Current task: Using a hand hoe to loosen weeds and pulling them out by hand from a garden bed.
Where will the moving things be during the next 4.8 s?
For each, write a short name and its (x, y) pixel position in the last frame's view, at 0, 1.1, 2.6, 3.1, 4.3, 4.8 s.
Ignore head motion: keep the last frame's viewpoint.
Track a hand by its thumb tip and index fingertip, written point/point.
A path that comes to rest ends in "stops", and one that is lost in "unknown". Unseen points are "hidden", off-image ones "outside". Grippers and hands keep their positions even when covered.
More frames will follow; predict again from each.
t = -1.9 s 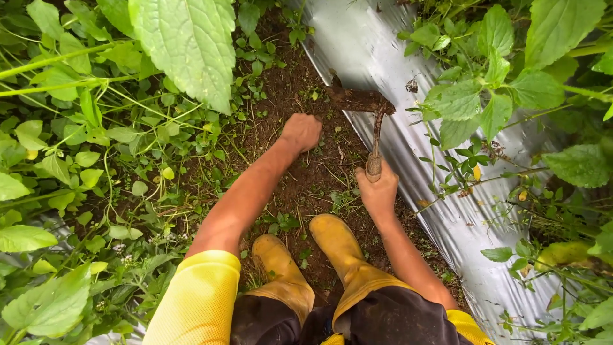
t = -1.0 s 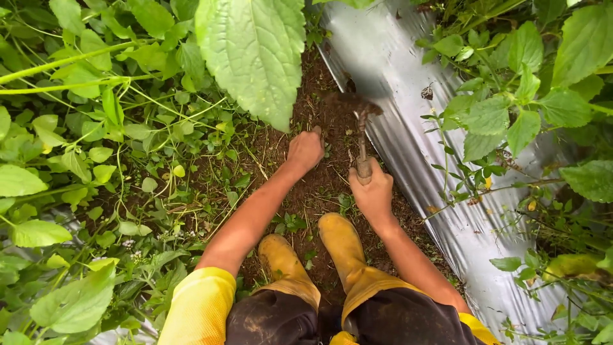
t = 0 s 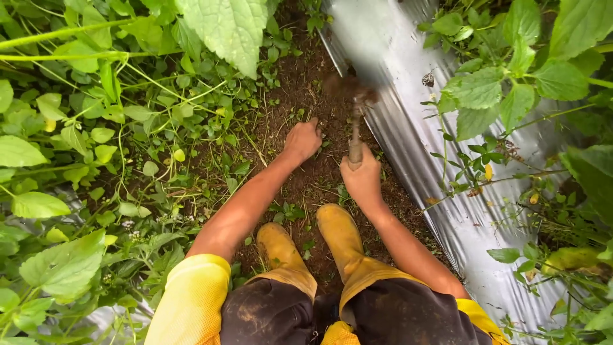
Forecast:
hand hoe with wooden handle: (356, 117) (358, 121) (352, 104) (342, 115) (350, 100) (318, 116)
left hand: (320, 137)/(319, 129) (308, 149)/(314, 148) (308, 126)/(297, 120) (301, 118)/(291, 109) (294, 121)/(293, 125) (286, 127)/(283, 130)
right hand: (346, 161)/(347, 161) (346, 163)/(350, 165) (341, 145)/(344, 152) (334, 152)/(336, 155) (329, 138)/(331, 142) (314, 150)/(317, 153)

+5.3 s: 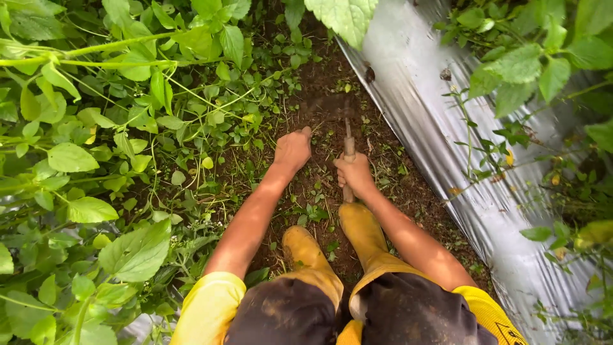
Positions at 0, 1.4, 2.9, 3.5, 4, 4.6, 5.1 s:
hand hoe with wooden handle: (347, 129) (306, 82) (284, 96) (296, 62) (278, 93) (285, 96) (299, 74)
clump of small leafy weeds: hidden (238, 123) (240, 134) (237, 127) (234, 136) (239, 138) (246, 140)
left hand: (308, 138)/(306, 140) (248, 146)/(249, 142) (257, 155)/(256, 156) (253, 141)/(233, 135) (257, 155)/(246, 159) (255, 145)/(243, 152) (254, 163)/(247, 157)
right hand: (337, 160)/(339, 163) (293, 105)/(301, 108) (276, 129)/(284, 128) (282, 99)/(292, 101) (277, 119)/(284, 117) (283, 130)/(291, 127) (297, 116)/(306, 117)

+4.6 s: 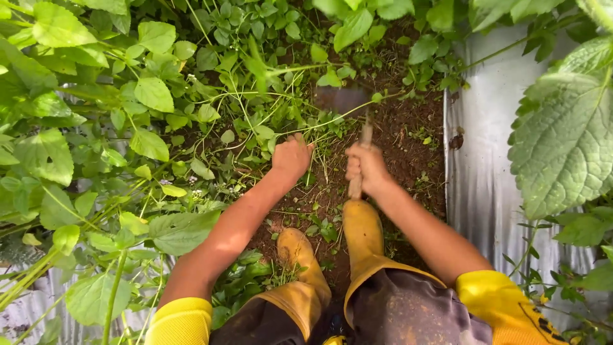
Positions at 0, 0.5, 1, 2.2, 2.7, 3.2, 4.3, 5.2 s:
hand hoe with wooden handle: (368, 123) (394, 112) (377, 161) (386, 112) (387, 109) (374, 127) (341, 167) (363, 111)
clump of small leafy weeds: (302, 132) (306, 135) (311, 149) (297, 143) (295, 149) (288, 163) (280, 190) (252, 208)
left hand: (312, 147)/(298, 146) (301, 159)/(297, 150) (295, 177)/(302, 148) (290, 161)/(288, 157) (291, 170)/(290, 163) (290, 185)/(291, 180) (262, 202)/(265, 201) (251, 233)/(248, 232)
right hand: (348, 152)/(357, 154) (368, 148)/(377, 154) (356, 193)/(364, 195) (354, 141)/(360, 144) (354, 138)/(362, 143) (354, 160)/(358, 162) (334, 199)/(338, 197) (337, 143)/(346, 147)

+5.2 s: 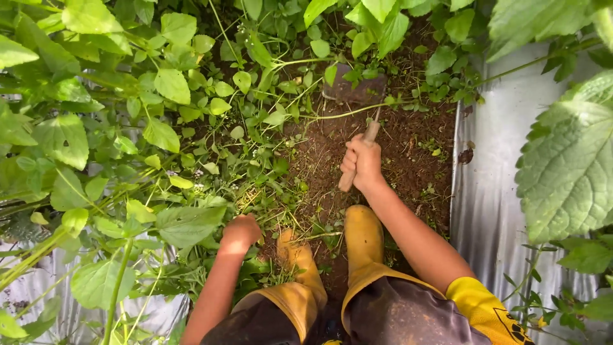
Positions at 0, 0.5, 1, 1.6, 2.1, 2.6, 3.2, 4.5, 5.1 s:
hand hoe with wooden handle: (375, 116) (360, 139) (350, 98) (326, 124) (328, 144) (313, 150) (280, 105) (231, 152) (224, 146)
clump of small leafy weeds: (257, 203) (273, 216) (273, 216) (273, 216) (273, 216) hidden hidden hidden hidden
bunch of long-stemmed leafy weeds: hidden hidden hidden hidden hidden (195, 190) (175, 197) (216, 209) (214, 209)
left hand: (254, 228)/(250, 226) (296, 131)/(293, 88) (290, 134)/(290, 133) (288, 145)/(289, 144) (284, 167)/(290, 162) (131, 156)/(125, 130) (147, 196)/(107, 204) (214, 219)/(206, 231) (220, 216)/(209, 230)
right hand: (347, 145)/(356, 150) (339, 166)/(347, 169) (326, 120)/(333, 127) (312, 150)/(316, 154) (314, 178)/(319, 178) (313, 169)/(316, 166) (286, 127)/(291, 126) (247, 179)/(249, 178) (240, 178)/(246, 179)

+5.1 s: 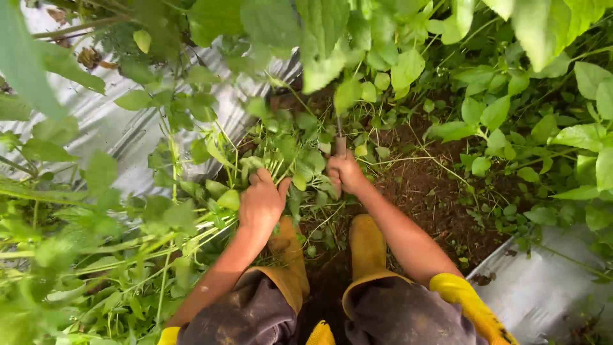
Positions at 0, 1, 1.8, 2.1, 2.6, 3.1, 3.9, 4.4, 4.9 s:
hand hoe with wooden handle: (339, 132) (341, 101) (314, 162) (364, 114) (344, 182) (385, 129) (329, 184) (325, 190) (392, 147)
bunch of long-stemmed leafy weeds: (276, 168) (272, 177) (263, 197) (258, 201) (255, 212) (264, 232) (219, 289) (220, 264) (228, 257)
left hand: (291, 185)/(265, 186) (292, 191)/(265, 189) (288, 201)/(271, 206) (283, 206)/(271, 211) (266, 217)/(254, 224) (272, 243)/(262, 251) (249, 292)/(247, 306) (250, 286)/(243, 263) (332, 237)/(329, 218)
right hand: (326, 166)/(333, 174) (329, 155)/(340, 160) (332, 197)/(331, 193) (339, 162)/(347, 167) (348, 218)/(351, 217) (363, 171)/(373, 177) (337, 210)/(340, 209) (332, 219)/(335, 219) (374, 194)/(379, 201)

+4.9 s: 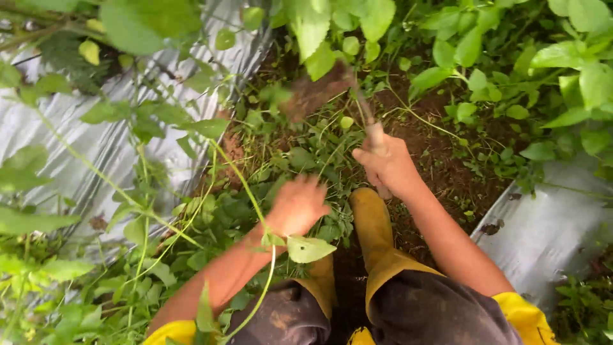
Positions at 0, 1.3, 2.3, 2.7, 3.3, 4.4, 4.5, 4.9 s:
hand hoe with wooden handle: (363, 105) (399, 118) (409, 135) (412, 145) (428, 119) (437, 125) (426, 140) (425, 151)
left hand: (326, 212)/(320, 194) (309, 165)/(304, 166) (271, 253)/(255, 249) (327, 174)/(321, 170) (343, 152)/(339, 150) (349, 187)/(347, 161) (340, 189)/(340, 175) (355, 188)/(341, 179)
right hand: (355, 158)/(362, 163) (371, 138)/(376, 152) (383, 159)/(392, 167) (387, 165)/(394, 172) (394, 147)/(400, 157) (404, 156)/(412, 165) (398, 171)/(405, 178) (402, 179)/(410, 186)

